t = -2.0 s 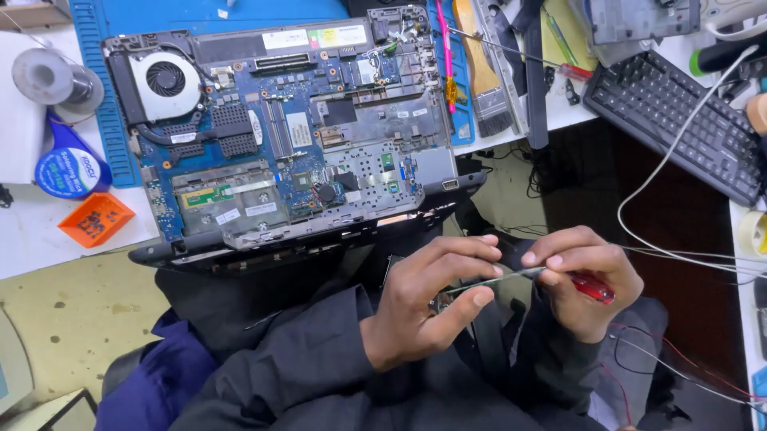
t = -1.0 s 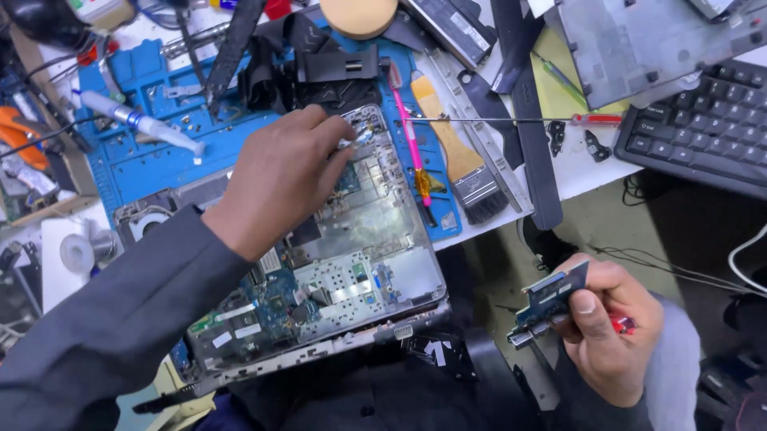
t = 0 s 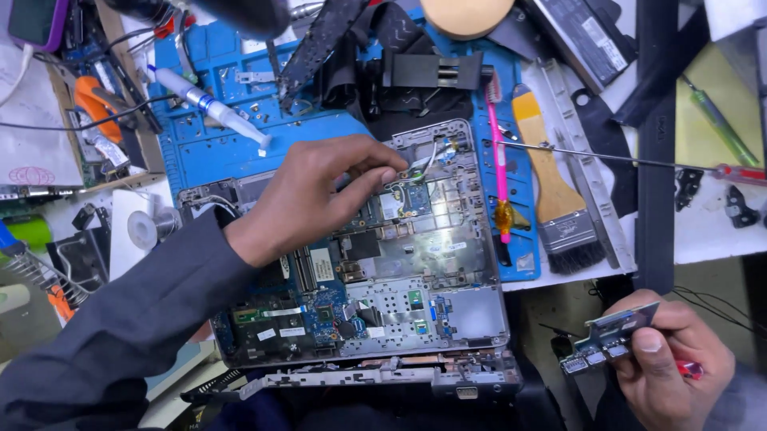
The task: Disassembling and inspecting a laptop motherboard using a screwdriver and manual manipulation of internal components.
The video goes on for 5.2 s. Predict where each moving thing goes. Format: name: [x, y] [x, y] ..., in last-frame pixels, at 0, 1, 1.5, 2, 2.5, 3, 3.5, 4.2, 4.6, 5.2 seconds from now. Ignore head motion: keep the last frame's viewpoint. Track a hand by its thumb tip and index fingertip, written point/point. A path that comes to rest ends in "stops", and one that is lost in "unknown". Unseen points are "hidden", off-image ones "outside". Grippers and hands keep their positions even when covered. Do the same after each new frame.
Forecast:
small blue circuit board with ports: [609, 335] [529, 303] [526, 299] [523, 295] [520, 296] [520, 294] [524, 293] [522, 293] [522, 289] [528, 277]
long red-handled screwdriver: [688, 369] [588, 324] [584, 322] [585, 322] [584, 324] [585, 323] [588, 321] [589, 321] [590, 322] [622, 305]
thin white laptop wires: [413, 171] [423, 170] [423, 175] [426, 173] [423, 170] [425, 169] [426, 170] [422, 169] [420, 167] [424, 160]
left hand: [386, 179]/[405, 164] [380, 172]/[392, 167] [387, 179]/[402, 168] [381, 172]/[388, 177] [384, 170]/[387, 174] [402, 192]/[388, 173] [398, 179]/[411, 166] [393, 185]/[399, 169] [393, 171]/[393, 172] [388, 172]/[390, 168]
right hand: [641, 331]/[631, 334] [549, 296]/[547, 301] [545, 293]/[546, 303] [544, 295]/[545, 300] [543, 294]/[544, 305] [545, 294]/[543, 303] [547, 293]/[547, 304] [549, 293]/[546, 300] [547, 291]/[546, 301] [566, 268]/[550, 279]

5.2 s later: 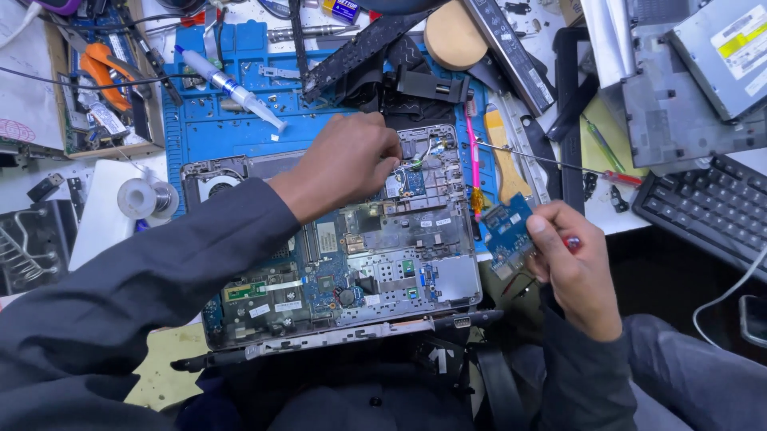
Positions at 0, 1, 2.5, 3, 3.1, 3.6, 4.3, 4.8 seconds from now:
small blue circuit board with ports: [507, 233] [472, 206] [443, 176] [443, 173] [442, 174] [483, 175] [599, 133] [518, 223]
long red-handled screwdriver: [572, 243] [524, 189] [521, 224] [490, 217] [491, 214] [580, 203] [711, 244] [627, 201]
left hand: [393, 160]/[393, 158] [412, 171]/[404, 165] [420, 201]/[417, 158] [423, 202]/[417, 158] [425, 200]/[419, 158] [455, 188]/[447, 172] [434, 171]/[427, 162] [416, 172]/[422, 163]
right hand: [535, 220]/[522, 235] [488, 187]/[479, 179] [495, 216]/[494, 197] [467, 216]/[472, 178] [466, 213]/[470, 179] [516, 175]/[524, 158] [638, 179]/[654, 171] [551, 190]/[543, 171]

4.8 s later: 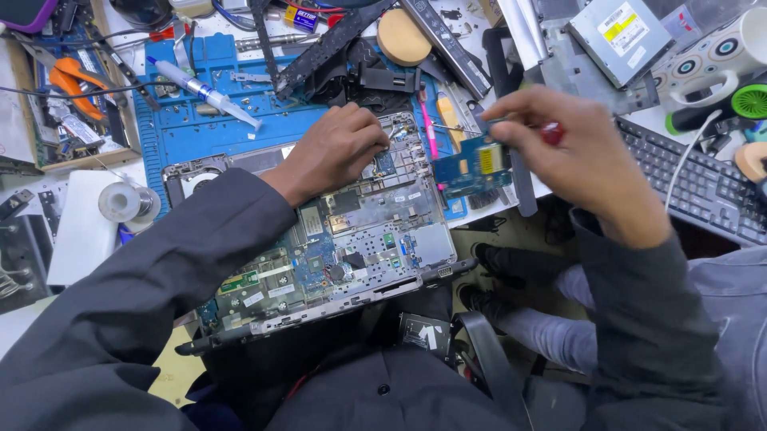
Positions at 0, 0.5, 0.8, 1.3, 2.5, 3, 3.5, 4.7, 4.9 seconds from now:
small blue circuit board with ports: [473, 168] [409, 158] [405, 160] [406, 158] [406, 153] [403, 154] [402, 149] [407, 158] [407, 158]
long red-handled screwdriver: [550, 134] [441, 122] [433, 125] [434, 126] [594, 181] [715, 311] [748, 372] [603, 385] [572, 378]
left hand: [383, 151]/[387, 143] [376, 146]/[382, 150] [393, 187]/[380, 156] [394, 185]/[384, 153] [413, 174]/[398, 140] [410, 173]/[388, 146] [412, 173]/[395, 134] [440, 390]/[446, 338] [413, 372]/[418, 346]
right hand: [494, 135]/[487, 123] [424, 133]/[423, 127] [419, 135]/[420, 132] [420, 136]/[416, 128] [528, 143]/[517, 120] outside outside [746, 402]/[647, 378] [673, 379]/[603, 374]

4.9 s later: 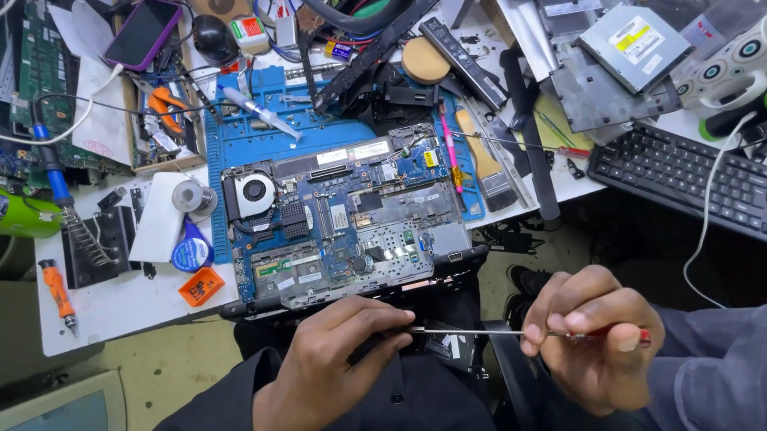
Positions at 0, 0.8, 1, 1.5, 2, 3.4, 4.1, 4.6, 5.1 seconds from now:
long red-handled screwdriver: [539, 333] [507, 335] [517, 350] [592, 366] [613, 422] [516, 374] [502, 325] [578, 187] [501, 135]
left hand: [407, 340]/[412, 316] [394, 323]/[399, 316] [383, 317]/[390, 307] [394, 302]/[398, 290] [388, 286]/[399, 280] [342, 268]/[358, 262] [359, 256]/[362, 262] [375, 301]/[377, 285] [400, 167]/[413, 161]
right hand: [629, 328]/[570, 331] [610, 356]/[563, 343] [622, 372]/[569, 358] outside/[717, 415] outside outside/[601, 417] [586, 398]/[593, 360] [664, 198]/[678, 181] [534, 117]/[549, 103]

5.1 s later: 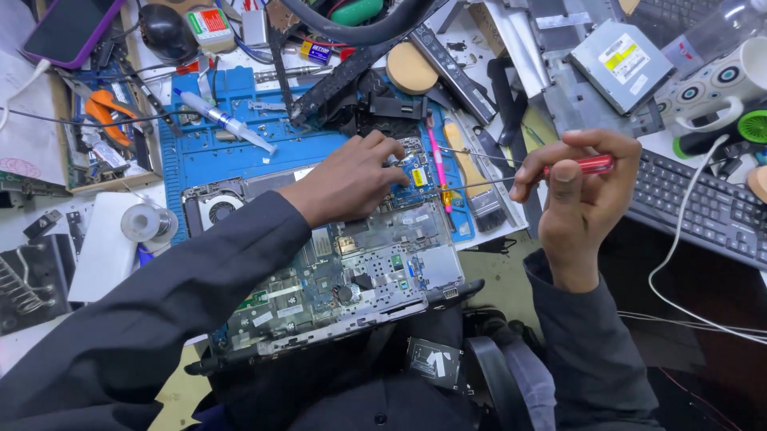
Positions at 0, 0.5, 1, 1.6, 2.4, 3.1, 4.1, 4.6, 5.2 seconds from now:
long red-handled screwdriver: [521, 177] [473, 156] [442, 156] [434, 165] [415, 177] [413, 175] [406, 173] [414, 167] [416, 175]
right hand: [564, 164]/[573, 144] [499, 143]/[513, 123] [443, 154]/[459, 134] [437, 174]/[431, 160] [417, 171]/[458, 171] [481, 157]/[420, 149] [409, 155]/[418, 150] [427, 166]/[446, 155] [434, 169]/[410, 150]

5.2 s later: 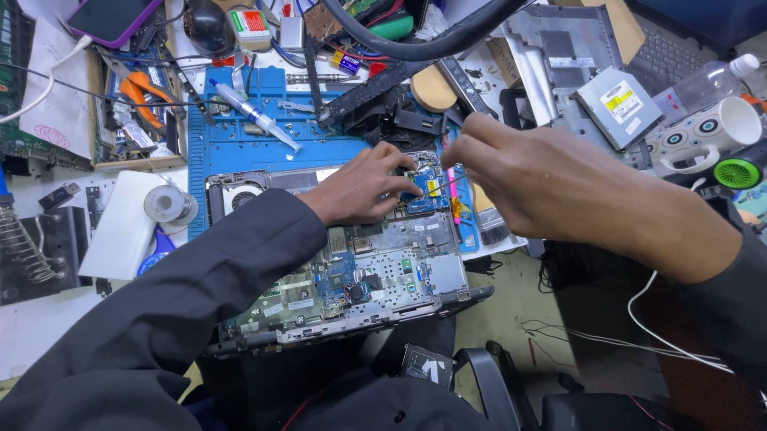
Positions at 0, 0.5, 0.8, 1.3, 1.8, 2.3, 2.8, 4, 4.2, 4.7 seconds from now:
long red-handled screwdriver: [457, 178] [451, 181] [451, 181] [498, 170] [556, 214] [643, 255] [635, 278] [648, 225] [596, 175] [526, 141]
left hand: [401, 195]/[419, 194] [403, 195]/[421, 192] [406, 192]/[420, 191] [417, 205]/[432, 183] [442, 205]/[445, 200] [422, 196]/[417, 185] [400, 208]/[402, 195] [417, 218]/[414, 206] [428, 208]/[433, 176] [432, 213]/[421, 188]
right hand: [474, 174]/[454, 155] [456, 170]/[468, 164] [453, 173]/[477, 165] [506, 174]/[513, 158] [579, 215]/[588, 208] [719, 277]/[723, 262] [727, 324]/[728, 297] [750, 245]/[745, 224] [650, 152]/[665, 143] [555, 117]/[566, 104]

